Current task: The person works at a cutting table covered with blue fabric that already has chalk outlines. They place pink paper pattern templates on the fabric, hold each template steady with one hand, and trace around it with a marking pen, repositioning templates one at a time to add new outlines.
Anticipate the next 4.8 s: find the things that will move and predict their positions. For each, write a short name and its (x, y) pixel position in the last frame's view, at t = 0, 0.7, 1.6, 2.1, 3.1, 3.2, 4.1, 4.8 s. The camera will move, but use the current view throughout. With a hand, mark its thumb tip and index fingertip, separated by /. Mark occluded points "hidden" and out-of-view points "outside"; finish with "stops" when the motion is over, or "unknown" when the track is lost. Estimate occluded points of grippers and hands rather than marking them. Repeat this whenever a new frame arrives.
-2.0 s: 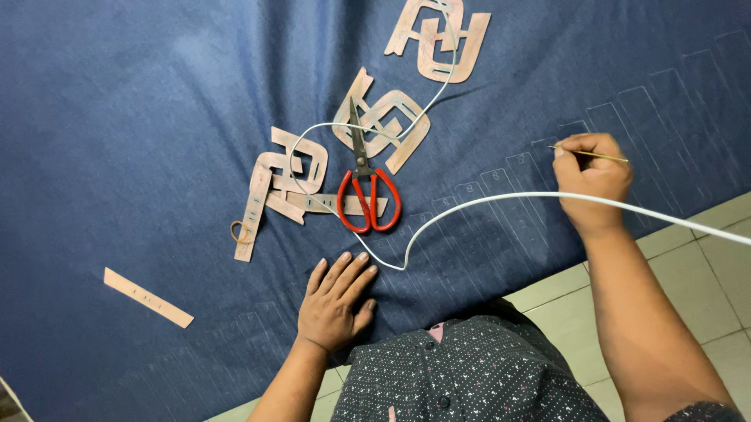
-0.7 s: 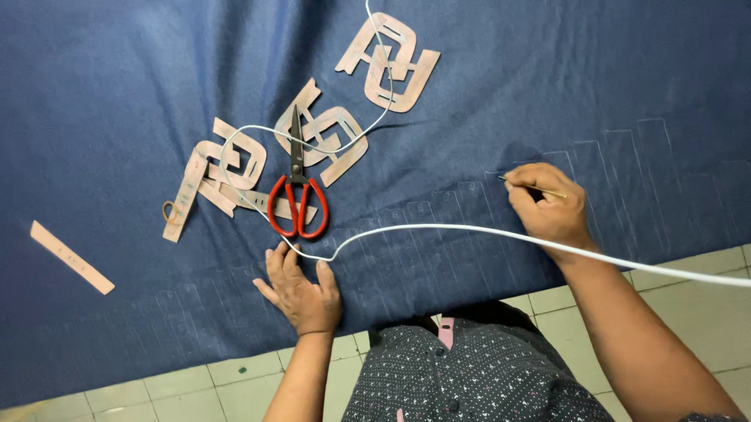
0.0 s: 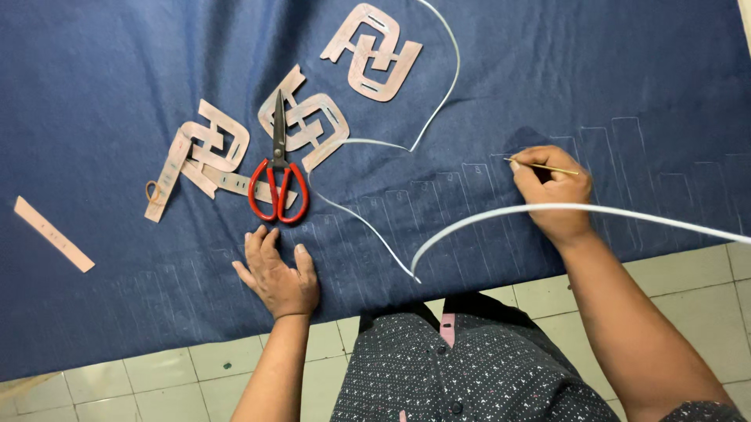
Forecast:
thin gold marking pen: (544, 168) (571, 158) (618, 155) (618, 152) (649, 142) (653, 143) (687, 130) (676, 134)
blue fabric sheet: (329, 164) (329, 164) (329, 164) (329, 164) (329, 164) (329, 164) (329, 164) (383, 138)
left hand: (302, 248)/(274, 232) (303, 248)/(275, 231) (304, 247)/(276, 230) (305, 247)/(277, 231) (309, 246)/(280, 229) (310, 246)/(280, 229) (310, 246)/(282, 229) (574, 236)/(592, 198)
right hand: (517, 163)/(519, 161) (547, 154)/(552, 151) (583, 147)/(589, 146) (587, 145)/(588, 147) (621, 137)/(622, 137) (622, 135)/(624, 140) (653, 120)/(656, 120) (636, 124)/(648, 120)

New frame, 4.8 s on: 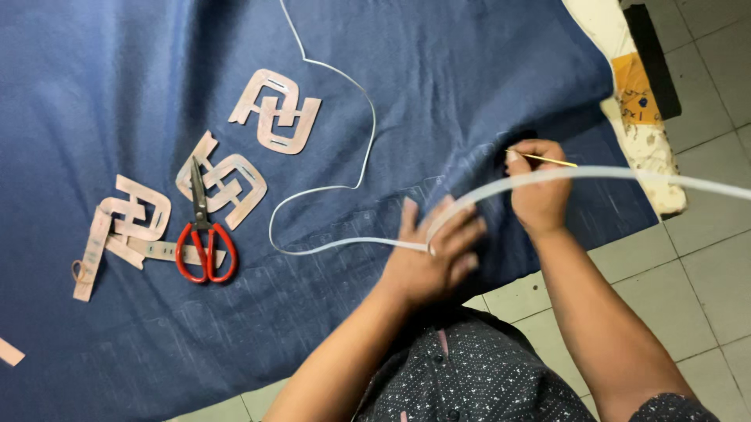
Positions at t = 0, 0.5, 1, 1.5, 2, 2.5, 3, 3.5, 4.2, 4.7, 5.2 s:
thin gold marking pen: (542, 158) (581, 177) (583, 185) (608, 183) (609, 175) (646, 161) (612, 113) (607, 116) (656, 209) (581, 224) (585, 226)
blue fabric sheet: (287, 193) (316, 180) (316, 180) (316, 180) (316, 180) (316, 180) (326, 170) stops
left hand: (471, 263)/(479, 226) (456, 218)/(455, 173) (460, 218)/(457, 175) (460, 217)/(458, 174) (460, 220)/(457, 175) (459, 215)/(454, 168) (437, 190)/(429, 143) (438, 189)/(430, 142) (414, 162)/(405, 114) (396, 159)/(386, 116) (397, 158)/(386, 115)
right hand: (510, 153)/(518, 148) (553, 172)/(559, 172) (555, 178)/(560, 178) (575, 171)/(582, 171) (581, 167)/(582, 168) (613, 143)/(624, 140) (578, 98)/(584, 99) (585, 107)/(582, 108) (621, 197)/(632, 196) (553, 220)/(556, 218) (555, 219)/(557, 218)

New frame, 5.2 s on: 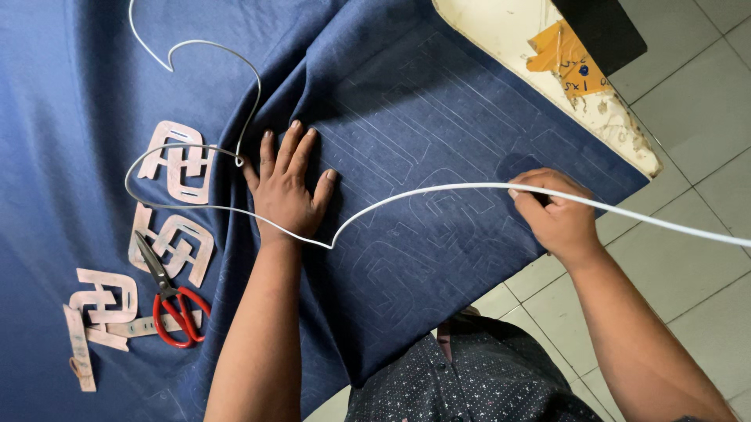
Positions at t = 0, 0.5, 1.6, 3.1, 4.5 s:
thin gold marking pen: (547, 192) (568, 173) (588, 152) hidden hidden
blue fabric sheet: (264, 205) (264, 205) (264, 205) (313, 179) (263, 217)
left hand: (334, 173)/(311, 132) (333, 171)/(309, 130) (333, 175)/(309, 132) (243, 141)/(216, 105) (456, 260)/(455, 210)
right hand: (515, 192)/(515, 191) (536, 170)/(541, 169) (558, 144)/(561, 143) (597, 289)/(584, 275) (529, 348)/(533, 347)

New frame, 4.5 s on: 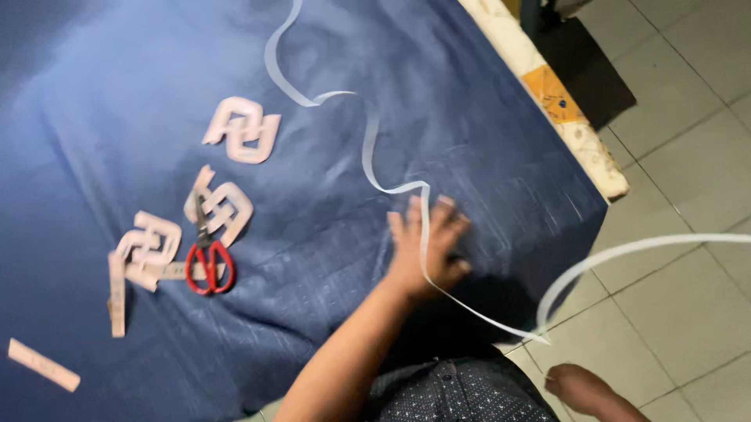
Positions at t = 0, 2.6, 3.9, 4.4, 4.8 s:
blue fabric sheet: (287, 199) (147, 255) stops
pink interlocking-loop template: (242, 130) (242, 130) (242, 130) (242, 130) (292, 106)
left hand: (459, 269)/(461, 221) (197, 399)/(168, 383) outside (134, 377)/(110, 349) (138, 383)/(113, 357)

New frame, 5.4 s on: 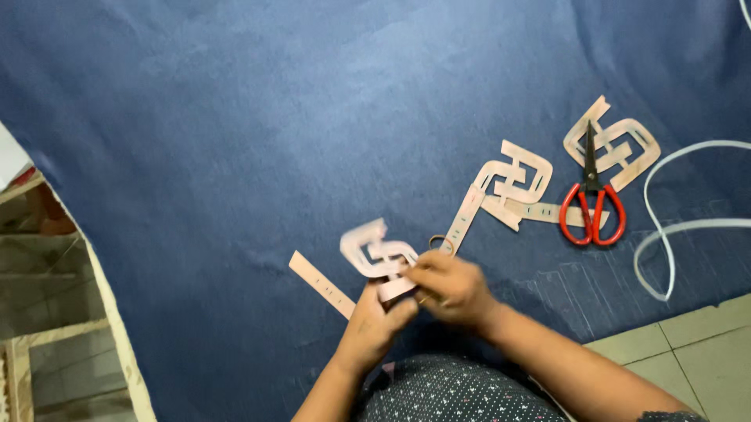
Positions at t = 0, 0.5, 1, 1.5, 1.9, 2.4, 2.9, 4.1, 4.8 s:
thin gold marking pen: hidden hidden (525, 178) (510, 185) hidden hidden hidden hidden hidden
pink interlocking-loop template: (381, 258) (373, 269) (370, 271) (375, 270) (389, 266) (393, 267) (351, 312) (191, 382) (189, 395)
pink interlocking-loop template: (514, 184) (510, 176) (451, 187) (442, 192) (433, 139) (433, 139) (433, 139) hidden hidden
pink interlocking-loop template: (611, 144) (611, 144) (611, 144) (611, 144) (608, 140) (611, 130) (476, 149) hidden hidden
pink paper strip template: (462, 220) (462, 220) (401, 240) (389, 233) stops
left hand: (408, 294)/(404, 272) (387, 295)/(391, 269) (362, 291)/(361, 273) (367, 291)/(367, 275) (373, 294)/(381, 280) (373, 291)/(382, 277) (338, 316)/(337, 308) (199, 386)/(192, 357) (201, 394)/(204, 370)
right hand: (415, 287)/(406, 268) (502, 173)/(538, 129) (491, 183)/(487, 185) (478, 190)/(480, 195) (558, 152)/(574, 132) (597, 145)/(621, 130) (466, 201)/(460, 210) (268, 354)/(272, 344) (254, 351)/(257, 340)

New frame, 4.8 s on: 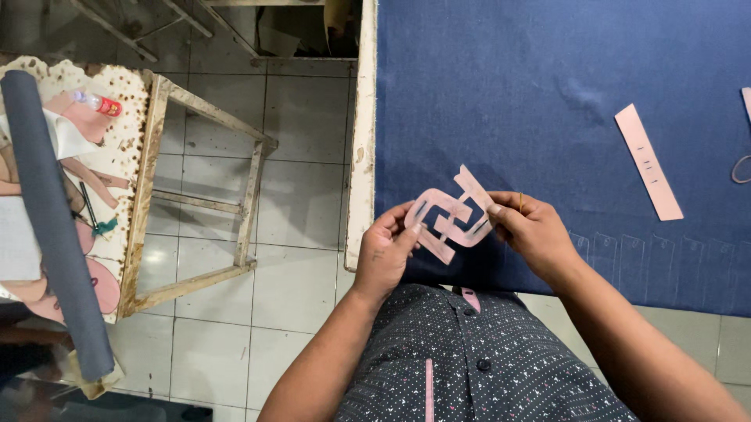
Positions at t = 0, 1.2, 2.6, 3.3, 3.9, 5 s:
pink interlocking-loop template: (451, 216) (443, 170) (430, 182) (430, 182) (429, 181) (428, 168)
left hand: (416, 225)/(415, 204) (389, 198)/(390, 175) (391, 210)/(391, 190) (391, 210)/(392, 194) (392, 208)/(391, 192) (452, 228)/(441, 198)
right hand: (495, 206)/(484, 198) (478, 190)/(485, 188) (467, 188)/(474, 154) (466, 186)/(474, 156) (465, 186)/(474, 157) (395, 188)/(397, 185)

